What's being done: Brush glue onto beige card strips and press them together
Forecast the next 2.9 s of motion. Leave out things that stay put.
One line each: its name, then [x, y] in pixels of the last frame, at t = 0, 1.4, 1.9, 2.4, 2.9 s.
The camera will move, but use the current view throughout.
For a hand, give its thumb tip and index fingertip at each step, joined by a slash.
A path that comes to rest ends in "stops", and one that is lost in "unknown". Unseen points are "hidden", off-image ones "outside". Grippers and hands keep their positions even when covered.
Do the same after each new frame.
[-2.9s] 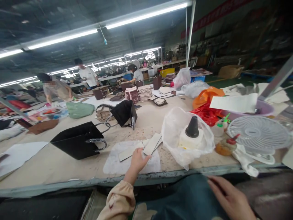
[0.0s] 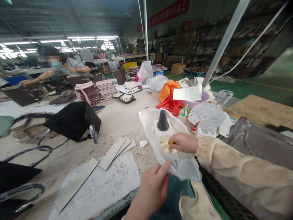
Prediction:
yellow-handled glue brush: [171, 144] [176, 137] [175, 149] [180, 148] [180, 146]
translucent white plastic bag: [169, 145] [169, 150] stops
left hand: [166, 178]/[170, 164] [168, 191]/[168, 193] [168, 194]/[171, 190] [169, 197]/[174, 186] [170, 197]/[174, 186]
right hand: [170, 147]/[169, 147] [176, 134]/[178, 139] [176, 152]/[174, 150] [184, 151]/[180, 147] [185, 149]/[182, 146]

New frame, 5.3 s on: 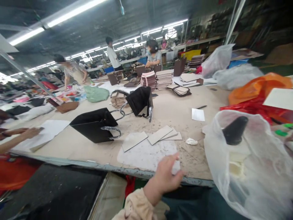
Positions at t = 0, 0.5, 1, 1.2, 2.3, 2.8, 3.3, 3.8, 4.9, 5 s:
yellow-handled glue brush: hidden [245, 196] [185, 168] [180, 166] [156, 158] [157, 158] [173, 158] [186, 158] [183, 160] [184, 160]
beige card strip: [160, 135] [159, 134] [152, 135] [156, 160] [156, 163] [155, 163] [159, 162] stops
left hand: [183, 173]/[179, 154] [155, 142]/[152, 136] [143, 141]/[143, 137] [146, 164]/[147, 155] [142, 168]/[145, 166] stops

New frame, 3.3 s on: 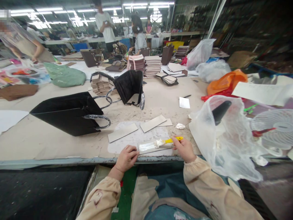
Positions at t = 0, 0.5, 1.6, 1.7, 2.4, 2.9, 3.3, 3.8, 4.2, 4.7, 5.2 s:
yellow-handled glue brush: [168, 141] [179, 140] [177, 142] [178, 142] [179, 140] [183, 129] [183, 129] [180, 128] [165, 128] [152, 127] [160, 127]
beige card strip: [153, 123] [153, 123] [153, 123] [153, 123] [153, 123] [155, 122] [154, 120] [154, 129] [153, 130] stops
left hand: [138, 154]/[140, 154] [138, 155]/[140, 154] [138, 155]/[140, 154] [138, 155]/[140, 154] [138, 155]/[139, 156] [149, 133]/[147, 128] [145, 127]/[145, 121] [144, 135]/[146, 132] [137, 136]/[141, 135] [138, 137]/[142, 137] [138, 137]/[142, 137]
right hand: [173, 137]/[172, 139] [184, 137]/[183, 137] [181, 139]/[180, 139] [182, 139]/[181, 139] [182, 138]/[182, 137] [194, 127]/[190, 128] [193, 127]/[190, 127] [189, 126]/[186, 127] [171, 126]/[169, 126] [156, 124]/[155, 125] [162, 123]/[162, 125]

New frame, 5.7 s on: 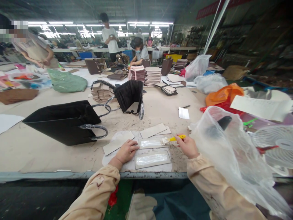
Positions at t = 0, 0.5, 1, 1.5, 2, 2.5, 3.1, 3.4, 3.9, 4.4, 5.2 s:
yellow-handled glue brush: [173, 139] [173, 136] [167, 140] [178, 140] [150, 135] [120, 139] [118, 139] [115, 141] [124, 138] [138, 133] [114, 141]
left hand: [136, 149]/[140, 149] [136, 149]/[140, 149] [136, 149]/[140, 149] [136, 149]/[140, 148] [111, 155]/[112, 151] [110, 154]/[113, 152] [107, 155]/[110, 153] stops
right hand: [176, 136]/[176, 136] [177, 133]/[176, 134] [169, 136]/[169, 137] [181, 136]/[181, 136] [154, 131]/[154, 133] [123, 133]/[124, 134] [121, 133]/[122, 134] [118, 135]/[119, 136] [126, 134]/[126, 134] [139, 129]/[140, 130] [115, 136]/[117, 138]

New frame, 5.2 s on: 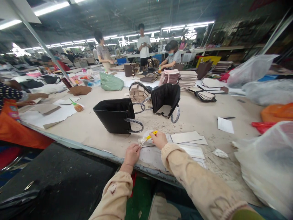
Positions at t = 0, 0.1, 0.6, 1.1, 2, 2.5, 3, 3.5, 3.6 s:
yellow-handled glue brush: [148, 137] [149, 138] [170, 135] [177, 133] [203, 133] [187, 133] [194, 132] [206, 132] [206, 132]
beige card strip: [186, 137] [186, 137] [186, 137] [186, 137] [196, 135] [193, 137] [193, 136] stops
left hand: [140, 148]/[142, 148] [140, 147]/[141, 148] [140, 147]/[141, 149] [141, 147]/[141, 149] [172, 137]/[170, 137] [170, 136]/[170, 135] stops
right hand: [150, 133]/[150, 135] [151, 133]/[150, 135] [172, 132]/[171, 134] [179, 129]/[179, 131] [208, 130]/[208, 132] [189, 129]/[189, 131] [197, 129]/[196, 130] [208, 129]/[207, 130] [209, 129]/[208, 130]

